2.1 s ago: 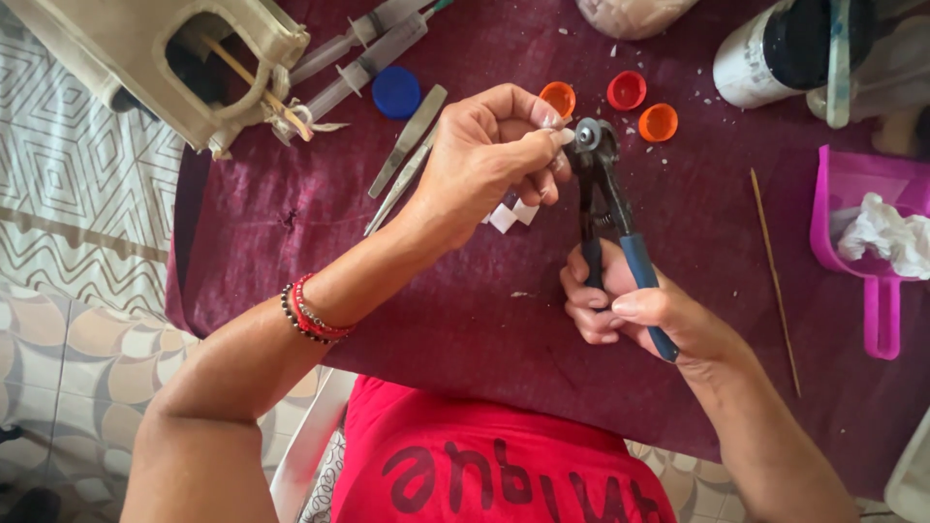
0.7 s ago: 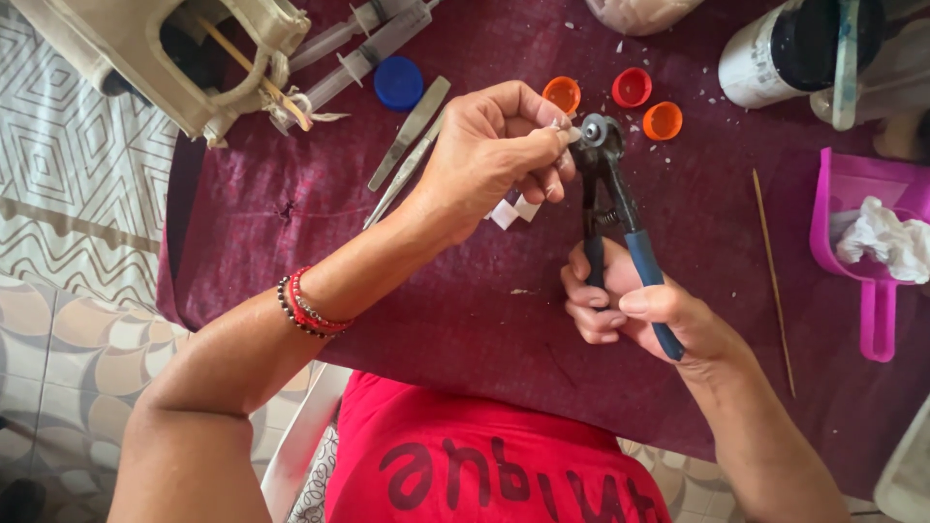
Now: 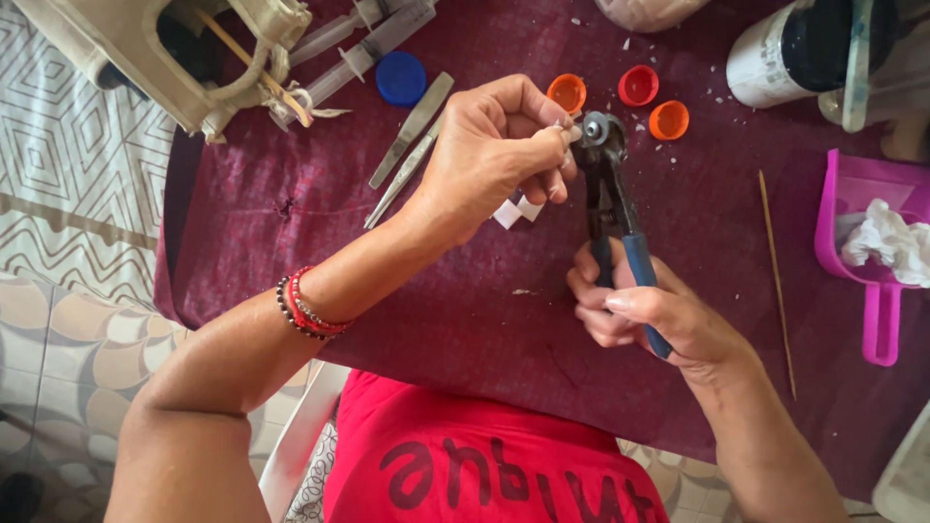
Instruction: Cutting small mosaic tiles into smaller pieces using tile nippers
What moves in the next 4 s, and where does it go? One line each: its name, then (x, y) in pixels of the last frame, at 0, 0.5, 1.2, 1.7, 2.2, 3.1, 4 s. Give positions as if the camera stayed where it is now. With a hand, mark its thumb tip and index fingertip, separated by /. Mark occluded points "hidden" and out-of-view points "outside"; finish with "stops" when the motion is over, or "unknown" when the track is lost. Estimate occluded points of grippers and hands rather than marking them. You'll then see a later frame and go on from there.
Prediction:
small white petal-shaped tile piece: (574, 132) (587, 124) (555, 70) hidden hidden hidden hidden
left hand: (573, 138)/(557, 133) (577, 125)/(570, 121) (547, 63)/(544, 60) (474, 114)/(482, 127) (466, 123)/(471, 144) (482, 127)/(489, 140) (559, 138)/(555, 131)
right hand: (609, 301)/(588, 282) (641, 298)/(597, 273) (638, 303)/(594, 278) (637, 306)/(590, 279) (635, 306)/(586, 278) (632, 305)/(587, 282) (621, 312)/(579, 282)

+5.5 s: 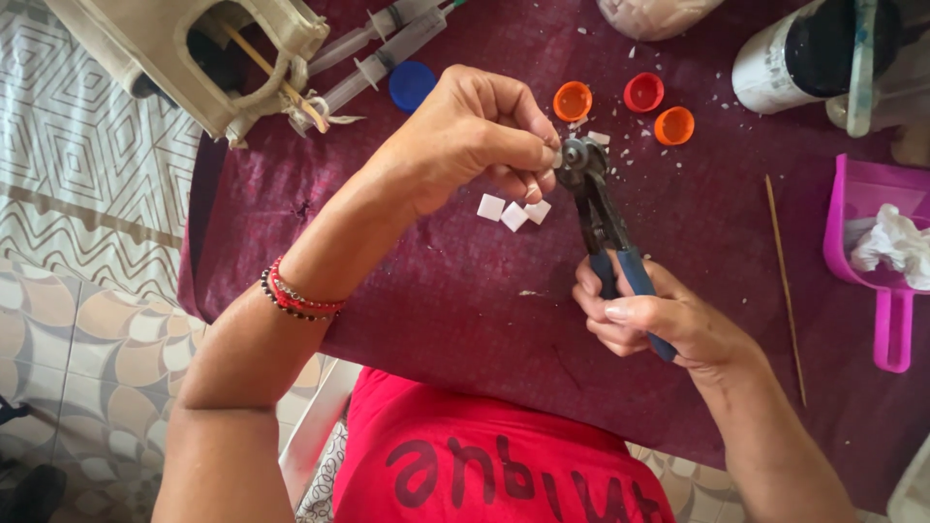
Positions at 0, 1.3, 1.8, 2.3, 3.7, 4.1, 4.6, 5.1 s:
blue-handled wheeled tile nippers: (600, 225) (598, 227) (613, 220) (627, 208) (616, 218) stops
small white tile piece: (557, 158) (558, 159) (570, 146) (575, 135) (578, 148) stops
left hand: (559, 160)/(548, 150) (559, 163)/(546, 149) (570, 149)/(585, 122) (581, 138)/(559, 122) (562, 167)/(561, 139) stops
right hand: (606, 311)/(599, 298) (601, 318)/(591, 298) (642, 313)/(597, 297) (648, 298)/(599, 283) (629, 311)/(600, 295) (626, 314)/(599, 292) stops

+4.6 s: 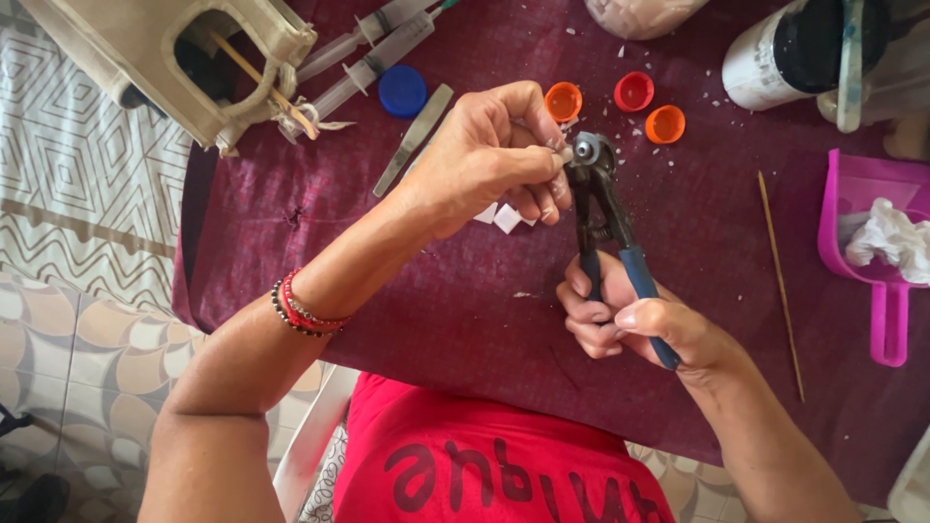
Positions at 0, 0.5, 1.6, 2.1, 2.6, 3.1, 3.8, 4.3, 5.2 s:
left hand: (552, 174)/(552, 147) (553, 173)/(550, 148) (570, 158)/(546, 143) (575, 154)/(548, 142) (577, 150)/(548, 140) (572, 151)/(549, 143) (571, 162)/(546, 146) (576, 154)/(544, 143) (446, 144)/(456, 157)
right hand: (616, 321)/(592, 297) (614, 320)/(587, 299) (601, 316)/(580, 296) (611, 316)/(576, 296) (599, 313)/(581, 295) (595, 314)/(576, 292) (610, 320)/(577, 298) (601, 313)/(585, 296) (626, 310)/(587, 288)

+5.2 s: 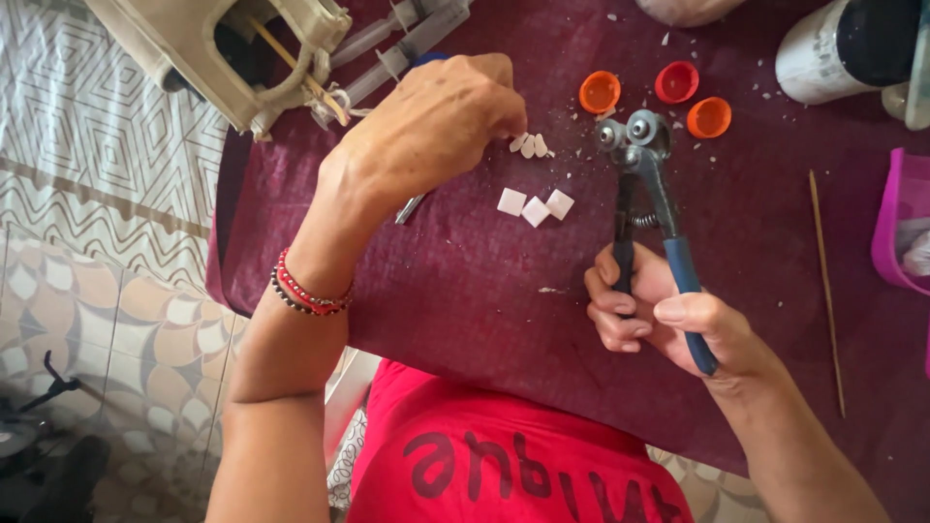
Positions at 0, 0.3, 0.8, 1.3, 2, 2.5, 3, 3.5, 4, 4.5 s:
blue-handled wheeled tile nippers: (648, 211) (647, 212) (665, 206) (719, 185) (721, 183) (700, 187) (670, 197) (658, 202) stops
white half-tile fragment: (606, 113) (606, 113) (606, 113) (606, 113) hidden hidden (649, 113) (631, 124) stops
left hand: (477, 133)/(487, 147) (497, 113)/(515, 108) (542, 105)/(562, 99) (560, 216)/(556, 219) (617, 140)/(614, 153) (625, 114)/(634, 112) (637, 121)/(617, 115) (620, 133)/(618, 120) stops
right hand: (659, 312)/(617, 287) (657, 317)/(612, 286) (676, 311)/(626, 281) (710, 294)/(662, 257) (704, 292)/(664, 255) (689, 291)/(652, 259) (670, 294)/(631, 269) (652, 302)/(623, 272) stops

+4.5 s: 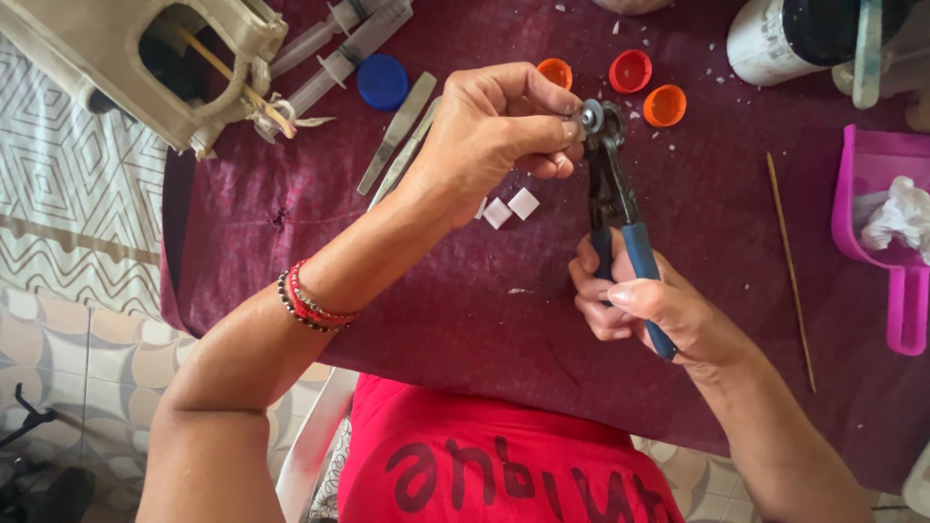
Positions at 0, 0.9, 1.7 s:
blue-handled wheeled tile nippers: (613, 196) (626, 194) (633, 190)
white half-tile fragment: (577, 126) (587, 124) (598, 122)
left hand: (578, 130)/(567, 118) (587, 133)/(555, 80) (593, 117)/(568, 107)
right hand: (613, 297)/(591, 276) (641, 304)/(611, 279) (639, 297)/(595, 268)

